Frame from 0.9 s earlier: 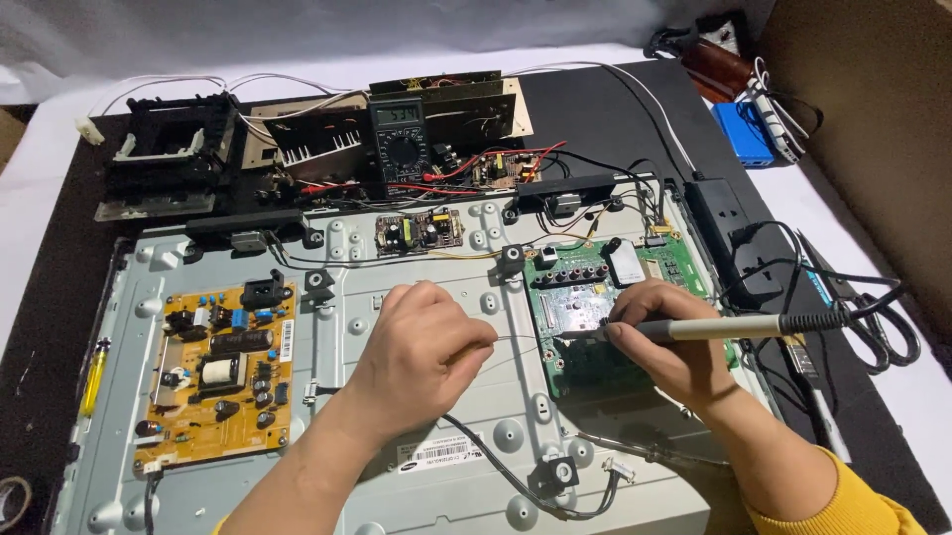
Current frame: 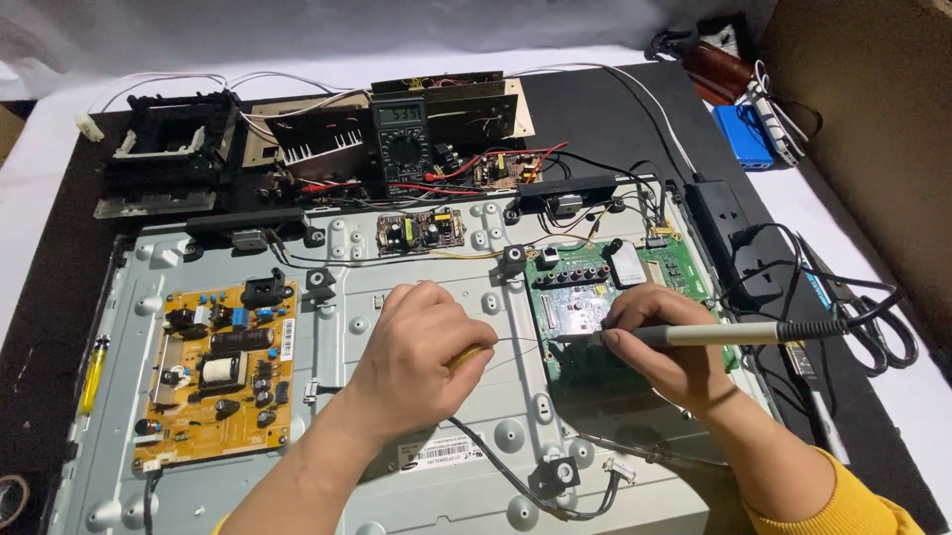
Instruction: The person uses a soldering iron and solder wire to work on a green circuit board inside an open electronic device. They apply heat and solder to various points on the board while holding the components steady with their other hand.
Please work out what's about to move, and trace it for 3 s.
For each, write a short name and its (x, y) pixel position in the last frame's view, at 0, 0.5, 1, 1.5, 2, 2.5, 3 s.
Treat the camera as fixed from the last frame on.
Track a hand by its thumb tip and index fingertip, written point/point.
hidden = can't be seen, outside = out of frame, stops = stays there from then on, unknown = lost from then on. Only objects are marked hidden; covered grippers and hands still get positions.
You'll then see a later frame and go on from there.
white-handled soldering iron: (708, 334) (721, 332) (715, 329) (722, 319) (790, 287) (764, 267) (773, 282)
yellow spool of solder wire: (466, 357) (469, 356) (472, 357) (474, 356) (499, 334) (557, 303) (565, 312)
left hand: (487, 347)/(494, 347) (488, 345)/(500, 349) (500, 346)/(505, 346) (502, 348)/(508, 345) (530, 322)/(532, 315) (561, 287)/(563, 270) (568, 301)/(570, 273)
right hand: (605, 325)/(616, 333) (620, 320)/(635, 331) (615, 320)/(628, 331) (623, 315)/(636, 325) (704, 261)/(695, 283) (675, 279)/(678, 243) (693, 282)/(698, 294)

